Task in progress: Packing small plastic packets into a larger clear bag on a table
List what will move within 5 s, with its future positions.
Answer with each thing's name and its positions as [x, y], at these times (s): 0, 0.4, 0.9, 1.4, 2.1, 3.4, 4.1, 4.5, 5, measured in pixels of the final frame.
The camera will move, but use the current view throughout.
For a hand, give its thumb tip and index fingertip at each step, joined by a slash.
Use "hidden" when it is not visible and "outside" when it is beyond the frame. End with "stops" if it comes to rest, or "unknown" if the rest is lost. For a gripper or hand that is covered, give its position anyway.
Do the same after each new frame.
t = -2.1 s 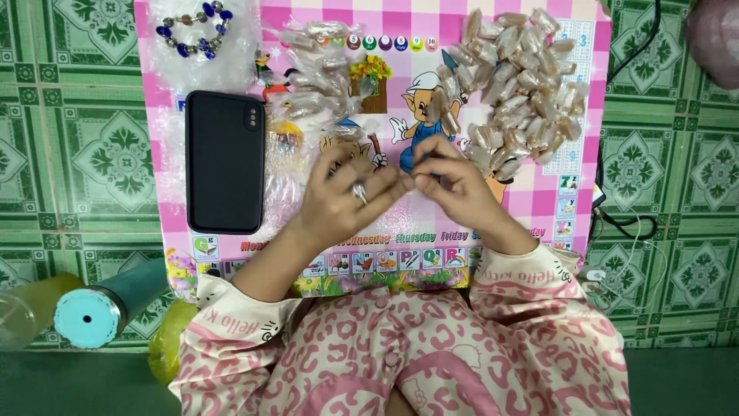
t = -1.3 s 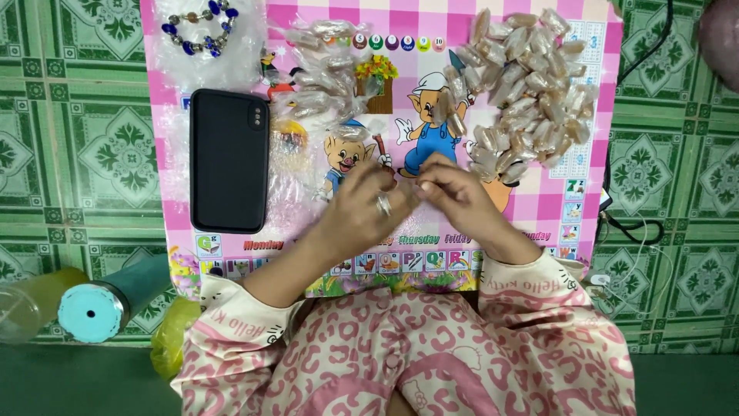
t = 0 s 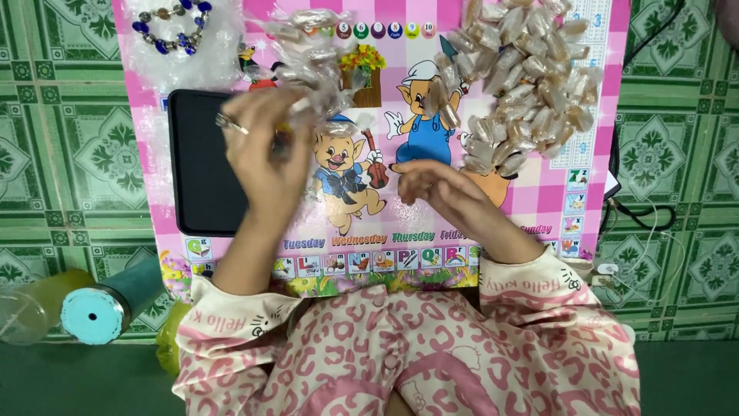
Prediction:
small clear-wrapped candy packet: hidden hidden [404, 170] [395, 181] [406, 180] [398, 178] [416, 187] [407, 196] [416, 192]
left hand: [312, 110]/[305, 97] [350, 143]/[335, 129] [384, 180]/[398, 172] [376, 176]/[399, 183] [403, 188]/[409, 168] [395, 193]/[395, 175] [406, 196]/[411, 200] [409, 215]/[417, 189] [418, 222]/[418, 169]
right hand: [443, 184]/[398, 167] [433, 184]/[403, 182] [449, 179]/[444, 141] [441, 203]/[431, 150] [425, 192]/[403, 203] [441, 209]/[418, 190] [428, 184]/[427, 199] [423, 202]/[431, 192] [433, 191]/[435, 190]

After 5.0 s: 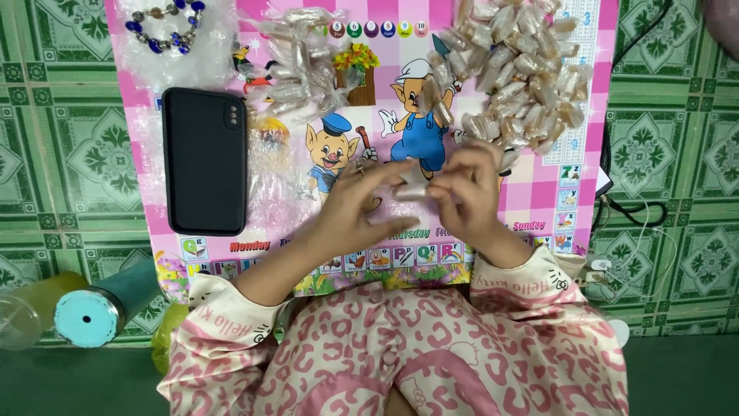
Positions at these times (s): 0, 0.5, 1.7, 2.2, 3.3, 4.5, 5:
small clear-wrapped candy packet: [412, 188] [410, 173] hidden hidden hidden hidden hidden
small clear-wrapped candy packet: hidden hidden [373, 104] [429, 185] [413, 213] [263, 19] hidden
left hand: [414, 219]/[414, 164] [385, 163]/[389, 160] [374, 107]/[366, 97] [404, 192]/[419, 171] [405, 196]/[405, 227] [256, 24]/[236, 6] [299, 164]/[274, 149]
right hand: [429, 187]/[431, 186] [429, 186]/[405, 169] [468, 158]/[429, 145] [444, 210]/[456, 172] [419, 215]/[430, 211] [412, 198]/[418, 171] [413, 205]/[404, 177]

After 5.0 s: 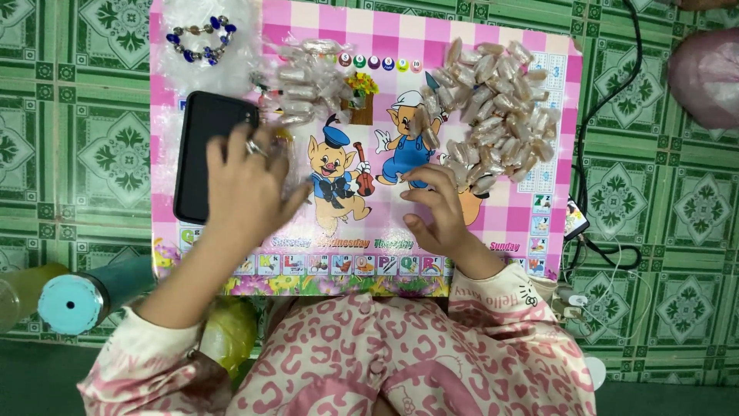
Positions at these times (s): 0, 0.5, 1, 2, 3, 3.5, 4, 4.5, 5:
small clear-wrapped candy packet: hidden [399, 193] [416, 164] [413, 174] [403, 187] [406, 186] [408, 188] [407, 193] [405, 187]
left hand: [306, 179]/[284, 163] [398, 204]/[397, 211] [396, 173]/[400, 165] [392, 178]/[394, 174] [405, 200]/[402, 168] [398, 189]/[397, 162] [402, 203]/[405, 181] [394, 197]/[406, 178] [391, 194]/[407, 174]
right hand: [407, 216]/[399, 192] [433, 192]/[405, 181] [442, 159]/[443, 148] [404, 191]/[408, 177] [412, 192]/[412, 186] [413, 207]/[414, 175] [415, 201]/[416, 185] [422, 198]/[422, 189] [424, 191]/[418, 185]

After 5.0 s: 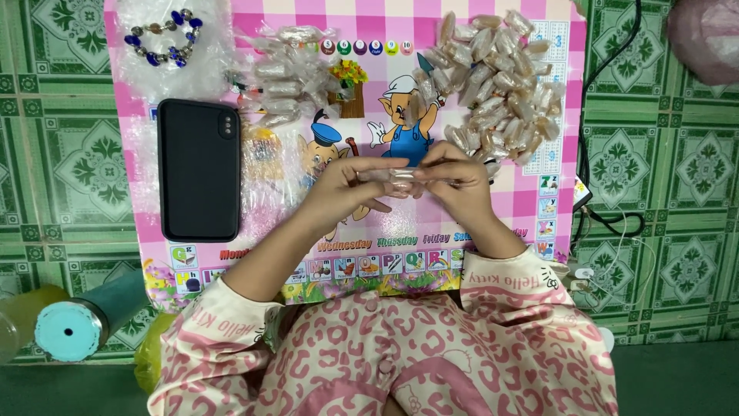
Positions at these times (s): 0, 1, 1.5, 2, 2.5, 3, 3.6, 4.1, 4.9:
left hand: [387, 186]/[402, 164] [392, 183]/[403, 161] [392, 186]/[401, 164] [388, 179]/[393, 174] [397, 189]/[403, 192] [396, 185]/[401, 184] [404, 188]/[409, 164] [403, 197]/[409, 202] [405, 188]/[413, 172]
right hand: [421, 180]/[415, 175] [416, 180]/[411, 160] [411, 186]/[412, 171] [416, 189]/[412, 165] [431, 172]/[428, 195] [420, 185]/[417, 170] [432, 176]/[430, 188] stops

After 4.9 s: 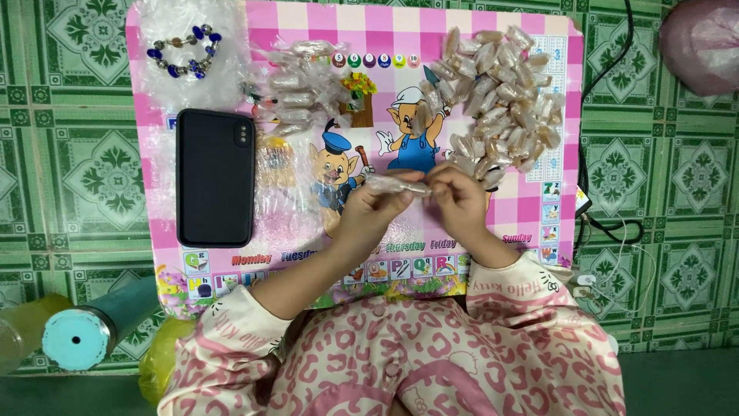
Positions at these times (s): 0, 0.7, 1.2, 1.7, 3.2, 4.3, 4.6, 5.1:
small clear-wrapped candy packet: [409, 186] [396, 188] [420, 199] [423, 212] [419, 197] hidden hidden [317, 119]
left hand: [410, 194]/[417, 179] [383, 177]/[408, 170] [408, 204]/[418, 181] [424, 222]/[425, 200] [417, 199]/[418, 179] [328, 114]/[307, 72] [358, 129]/[321, 75] [311, 173]/[306, 144]
right hand: [436, 186]/[429, 193] [421, 206]/[406, 207] [480, 200]/[433, 189] [441, 200]/[425, 210] [432, 176]/[434, 203] [421, 192]/[415, 172] [419, 193]/[409, 177] [413, 194]/[404, 185]

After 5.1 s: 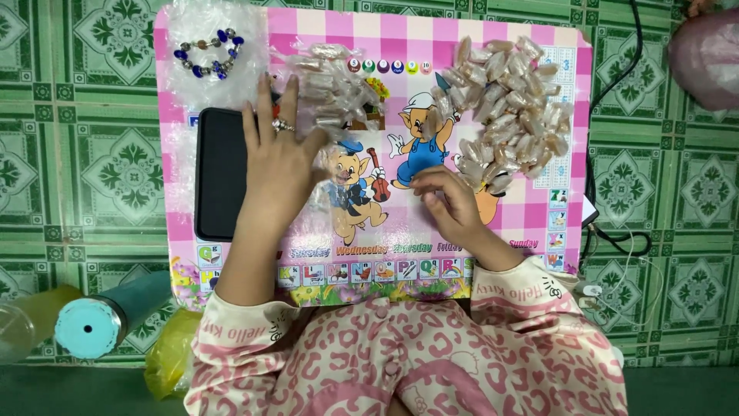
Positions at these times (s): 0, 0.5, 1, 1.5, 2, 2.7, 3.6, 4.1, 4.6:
clear plastic wrapper sheet: hidden hidden hidden hidden [329, 179] [420, 190] [410, 181] [415, 178] [424, 189]
small tan candy piece: [430, 125] [430, 125] [446, 127] [450, 143] [452, 144] [473, 165] [417, 181] [422, 174] [425, 186]
left hand: [325, 171]/[322, 142] [339, 192]/[308, 153] [321, 198]/[312, 152] [307, 190]/[300, 160] [321, 179]/[314, 169] [400, 178]/[371, 163] [411, 193]/[412, 167] [418, 193]/[416, 163] [418, 189]/[420, 171]
right hand: [425, 196]/[416, 187] [429, 190]/[421, 185] [436, 147]/[441, 130] [437, 142]/[436, 138] [440, 142]/[438, 139] [469, 166]/[480, 149] [424, 184]/[424, 173] [429, 183]/[434, 172] [426, 193]/[430, 182]

